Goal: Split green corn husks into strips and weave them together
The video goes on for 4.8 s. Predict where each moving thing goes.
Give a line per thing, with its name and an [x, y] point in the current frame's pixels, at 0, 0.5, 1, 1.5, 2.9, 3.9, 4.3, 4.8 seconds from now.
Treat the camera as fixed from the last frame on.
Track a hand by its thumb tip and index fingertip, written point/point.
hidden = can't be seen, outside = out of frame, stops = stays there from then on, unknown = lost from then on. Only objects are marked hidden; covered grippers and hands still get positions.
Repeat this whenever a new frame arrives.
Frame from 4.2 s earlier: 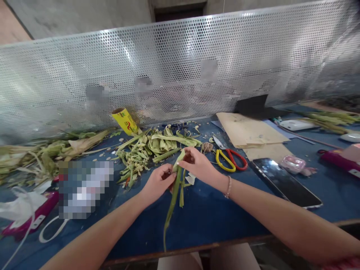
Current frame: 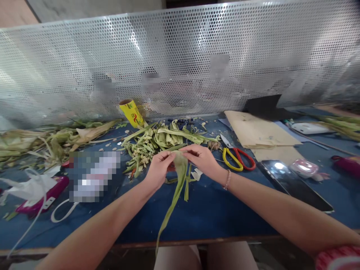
green corn husk: [179, 178] [177, 184] [175, 185] [172, 173] [174, 182] [174, 184] [181, 185] [186, 192]
left hand: [179, 154]/[177, 159] [179, 156]/[179, 161] [179, 157]/[179, 164] [169, 148]/[169, 153] [181, 159]/[183, 161] [182, 160]/[184, 160] [181, 163]/[184, 163] [185, 167]/[182, 164]
right hand: [184, 154]/[179, 153] [187, 158]/[180, 159] [183, 160]/[183, 164] [190, 156]/[188, 161] [185, 160]/[182, 159] [186, 159]/[183, 159] [188, 160]/[184, 163] [191, 165]/[185, 169]

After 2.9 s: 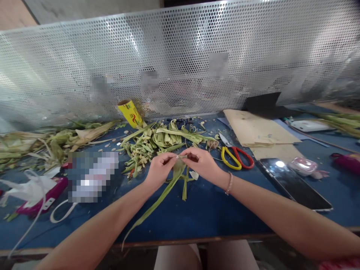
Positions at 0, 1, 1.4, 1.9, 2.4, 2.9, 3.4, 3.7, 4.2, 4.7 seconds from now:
green corn husk: [172, 181] [172, 183] [178, 185] [183, 191] [179, 184] [174, 185] [178, 185] [181, 186] [186, 191] [180, 187]
left hand: [178, 158]/[180, 160] [180, 160]/[182, 159] [179, 162]/[182, 162] [183, 166]/[180, 164] [181, 162]/[181, 159] [180, 160]/[181, 160] [180, 160]/[180, 159] [180, 160]/[181, 161] [183, 164]/[179, 162] [182, 163]/[179, 161]
right hand: [183, 159]/[180, 158] [184, 159]/[181, 158] [185, 160]/[182, 162] [188, 165]/[183, 168] [185, 159]/[181, 160] [185, 159]/[182, 161] [184, 159]/[181, 160] [185, 159]/[181, 159] [187, 162]/[182, 167] [185, 161]/[181, 162]

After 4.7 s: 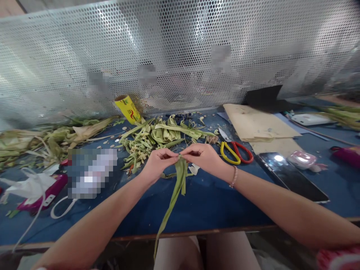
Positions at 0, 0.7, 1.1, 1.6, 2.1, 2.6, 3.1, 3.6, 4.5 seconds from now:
green corn husk: [178, 182] [178, 182] [184, 183] [188, 184] [192, 188] [197, 176] [179, 145] [169, 132] [170, 131]
red and yellow scissors: [233, 149] [233, 149] [233, 149] [233, 149] [233, 149] [233, 149] [233, 148] [230, 135] [201, 160]
left hand: [180, 158]/[177, 157] [181, 160]/[176, 157] [181, 160]/[177, 159] [183, 162]/[178, 161] [184, 166]/[184, 160] [185, 166]/[185, 161] [170, 146]/[165, 145] [164, 144]/[159, 146] [165, 144]/[161, 147]
right hand: [183, 156]/[180, 157] [182, 156]/[180, 157] [184, 157]/[179, 160] [183, 158]/[180, 163] [184, 159]/[180, 161] [185, 159]/[180, 162] [232, 149]/[235, 149] [229, 139]/[233, 140] [196, 168]/[198, 161]

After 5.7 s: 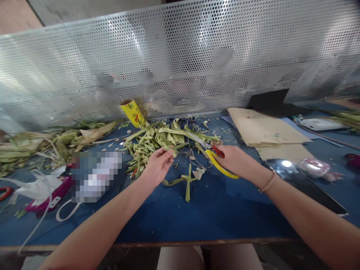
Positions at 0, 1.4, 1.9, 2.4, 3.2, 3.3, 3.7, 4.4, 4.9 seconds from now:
green corn husk: [174, 153] [185, 157] [185, 160] [188, 161] [181, 153] [179, 151] [171, 152] stops
red and yellow scissors: [214, 155] [231, 161] [231, 161] [231, 161] [220, 157] [221, 158] [221, 149] [207, 159] [205, 163]
left hand: [174, 151]/[171, 150] [183, 161]/[186, 156] [185, 163]/[183, 159] [186, 164]/[186, 160] [178, 156]/[179, 155] [176, 153]/[176, 152] [170, 148]/[168, 148] [169, 149]/[167, 148] [174, 153]/[171, 153]
right hand: [210, 154]/[218, 160] [189, 161]/[185, 162] [187, 161]/[186, 160] [189, 162]/[189, 160] [218, 153]/[221, 155] [225, 160]/[227, 158] [219, 149]/[226, 150] [199, 166]/[203, 155] [196, 168]/[203, 162]

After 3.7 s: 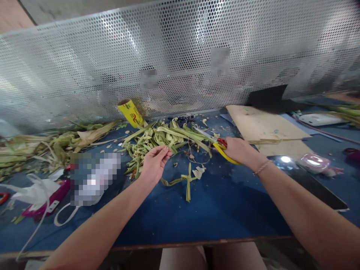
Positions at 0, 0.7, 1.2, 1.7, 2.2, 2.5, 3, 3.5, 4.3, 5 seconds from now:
green corn husk: [170, 152] [170, 150] [171, 152] [174, 150] [178, 153] [183, 159] [188, 164] [184, 163] [176, 154] [173, 148]
red and yellow scissors: [221, 147] [207, 158] [205, 162] [206, 161] [214, 153] [208, 161] [227, 161] [227, 161] [210, 163] [209, 162]
left hand: [169, 148]/[167, 148] [168, 149]/[166, 148] [173, 152]/[170, 153] [173, 152]/[171, 151] [177, 155]/[177, 154] [180, 161]/[183, 161] [186, 169]/[187, 171] [189, 167]/[185, 161] [176, 154]/[178, 152] [174, 153]/[176, 145]
right hand: [219, 147]/[225, 148] [199, 165]/[203, 154] [196, 168]/[202, 161] [196, 164]/[210, 166] [215, 153]/[222, 155] [208, 156]/[211, 155] [188, 164]/[187, 168] [187, 164]/[187, 163] [206, 161]/[217, 165] [213, 166]/[216, 160]

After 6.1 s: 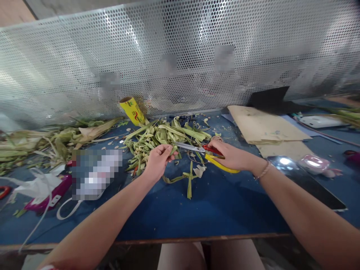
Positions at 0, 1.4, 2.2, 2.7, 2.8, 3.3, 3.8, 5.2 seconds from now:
green corn husk: [174, 150] [170, 147] [183, 157] [191, 165] [190, 164] [196, 150] [196, 152] [193, 163]
red and yellow scissors: [211, 155] [205, 159] [216, 156] [239, 162] stops
woven cross of husk strips: [190, 177] [190, 177] [190, 177] [190, 177] [190, 177] [190, 177] [191, 171] [187, 166]
left hand: [174, 145]/[174, 150] [168, 146]/[168, 146] [183, 156]/[180, 156] [191, 163]/[182, 161] [192, 163]/[183, 161] [183, 183]/[187, 169] [188, 172]/[193, 170] [196, 167]/[192, 163]
right hand: [209, 157]/[208, 152] [204, 161]/[201, 155] [206, 154]/[204, 147] [191, 166]/[187, 168] [191, 166]/[189, 170] [198, 150]/[197, 150] [199, 152]/[198, 150] [195, 164]/[190, 165]

